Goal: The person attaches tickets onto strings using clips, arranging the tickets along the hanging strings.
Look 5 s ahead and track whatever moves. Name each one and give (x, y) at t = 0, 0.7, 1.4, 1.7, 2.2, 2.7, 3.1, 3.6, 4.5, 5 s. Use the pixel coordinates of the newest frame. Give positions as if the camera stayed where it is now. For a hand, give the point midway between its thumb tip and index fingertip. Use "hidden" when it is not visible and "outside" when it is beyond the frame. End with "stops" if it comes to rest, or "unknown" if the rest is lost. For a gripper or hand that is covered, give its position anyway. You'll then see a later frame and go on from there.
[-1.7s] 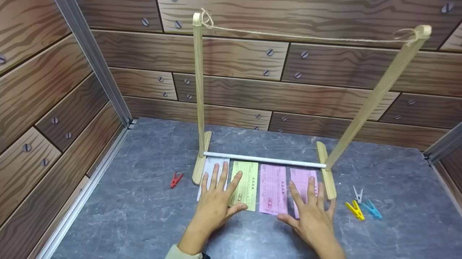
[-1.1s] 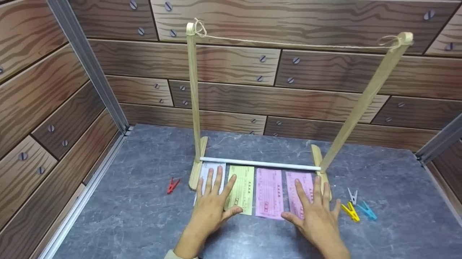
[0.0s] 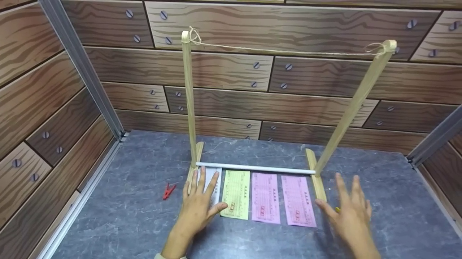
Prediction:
yellow clip: (337, 209) (337, 209) (337, 209) (337, 209) (337, 209) (344, 210) (344, 211) (343, 211) (336, 201) (334, 200)
left hand: (229, 190) (212, 185) (208, 190) (208, 190) (208, 191) (208, 191) (208, 192) (206, 195) (204, 197) (209, 198)
right hand: (331, 188) (351, 201) (365, 208) (373, 212) (369, 214) (347, 209) (344, 212) (341, 213) (341, 199) (339, 198)

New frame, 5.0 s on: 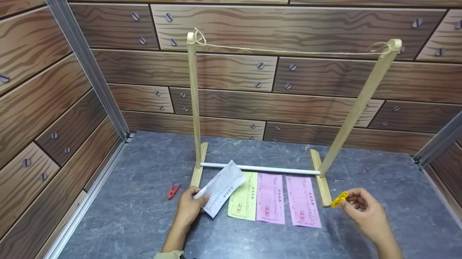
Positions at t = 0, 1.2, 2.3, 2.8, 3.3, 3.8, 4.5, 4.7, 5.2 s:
white paper ticket: (220, 189) (222, 149) (221, 94) (221, 83) (222, 82) (224, 83) stops
yellow clip: (339, 199) (321, 180) (307, 120) (292, 83) (267, 62) (251, 39) (238, 38) (234, 37) (223, 39)
left hand: (214, 198) (217, 169) (216, 118) (215, 109) (215, 107) (215, 105) (217, 104) stops
right hand: (344, 199) (324, 182) (309, 122) (296, 85) (269, 65) (252, 43) (239, 29) (237, 28) (226, 33)

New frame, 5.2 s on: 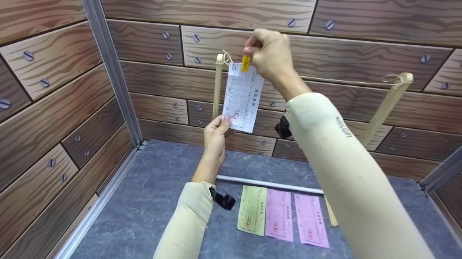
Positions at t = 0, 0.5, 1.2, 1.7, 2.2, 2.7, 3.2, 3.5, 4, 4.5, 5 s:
yellow clip: (246, 61) (243, 67) (242, 71) stops
blue clip: (374, 235) (374, 235) (374, 235) (374, 235) (374, 235) (374, 235) (374, 235) (374, 235) (374, 229) (373, 227) (379, 202)
left hand: (238, 121) (237, 120) (237, 138) (248, 163) (249, 181) (250, 189) stops
right hand: (252, 57) (247, 66) (262, 74) (276, 123) (328, 161) (373, 189) (399, 206) (393, 219) (370, 231) (373, 231) (383, 207)

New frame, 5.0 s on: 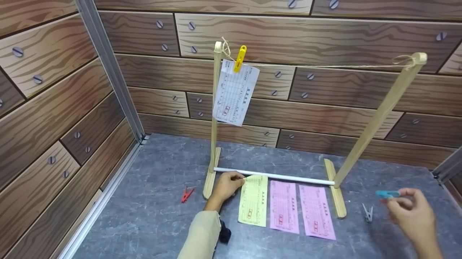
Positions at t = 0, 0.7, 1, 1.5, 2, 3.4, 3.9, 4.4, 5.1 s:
green paper ticket: (253, 200) (252, 200) (256, 193) (264, 171) (278, 152) (281, 98) (281, 97) (278, 94) (279, 101)
blue clip: (388, 194) (378, 175) (376, 172) (369, 164) (358, 152) (301, 55) (289, 57) (285, 61) (284, 69)
left hand: (251, 182) (250, 176) (255, 173) (263, 157) (273, 133) (275, 79) (274, 78) (272, 77) (261, 102)
right hand: (393, 198) (384, 179) (383, 176) (377, 167) (367, 154) (311, 55) (300, 57) (294, 61) (301, 77)

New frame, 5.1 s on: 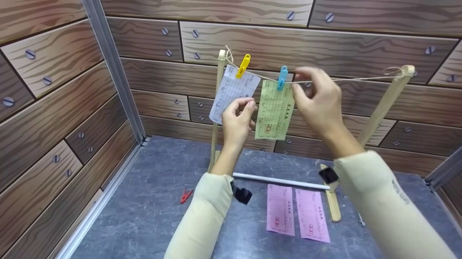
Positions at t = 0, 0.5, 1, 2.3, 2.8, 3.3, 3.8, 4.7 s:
red clip: (186, 196) (186, 196) (186, 196) (186, 196) (184, 195) (191, 188) (243, 190) (299, 192)
left hand: (260, 107) (248, 153) (241, 203) (216, 227) (215, 228) (215, 228) (234, 225) (275, 191)
right hand: (298, 85) (279, 127) (264, 139) (204, 184) (197, 190) (207, 189) (255, 195) (307, 201)

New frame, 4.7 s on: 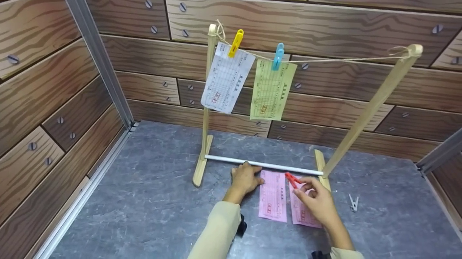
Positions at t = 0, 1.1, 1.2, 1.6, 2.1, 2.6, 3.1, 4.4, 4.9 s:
pink paper ticket: (273, 196) (274, 190) (275, 182) (286, 156) (308, 128) (310, 113) (316, 102) (314, 95) (314, 98)
red clip: (292, 180) (308, 172) (311, 174) (322, 163) (341, 128) (344, 92) (349, 54) (320, 57) (322, 63)
left hand: (268, 177) (271, 172) (273, 167) (285, 141) (300, 109) (302, 96) (304, 86) (303, 82) (298, 93)
right hand: (299, 188) (317, 178) (320, 176) (332, 163) (350, 127) (352, 94) (355, 56) (323, 55) (345, 52)

